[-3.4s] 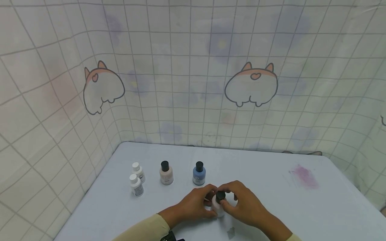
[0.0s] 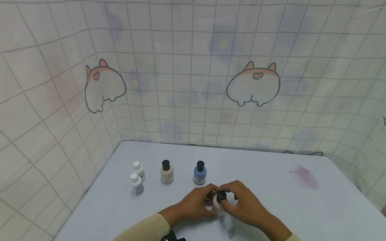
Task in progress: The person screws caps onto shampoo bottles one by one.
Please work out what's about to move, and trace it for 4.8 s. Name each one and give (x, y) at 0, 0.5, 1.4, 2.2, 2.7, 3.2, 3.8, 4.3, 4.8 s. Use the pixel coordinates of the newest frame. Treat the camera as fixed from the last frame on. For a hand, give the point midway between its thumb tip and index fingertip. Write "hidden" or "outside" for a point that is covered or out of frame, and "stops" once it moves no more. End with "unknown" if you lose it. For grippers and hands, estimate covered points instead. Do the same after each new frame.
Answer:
pale pink shampoo bottle with black cap: (220, 204) (219, 204) (219, 204) (220, 203) (222, 200) (227, 195) (230, 188) (231, 183) (234, 180)
left hand: (217, 200) (217, 200) (217, 200) (217, 201) (220, 197) (224, 192) (226, 185) (228, 181) (231, 178)
right hand: (219, 193) (218, 194) (217, 193) (218, 192) (227, 191) (234, 190) (238, 191) (241, 192) (242, 192)

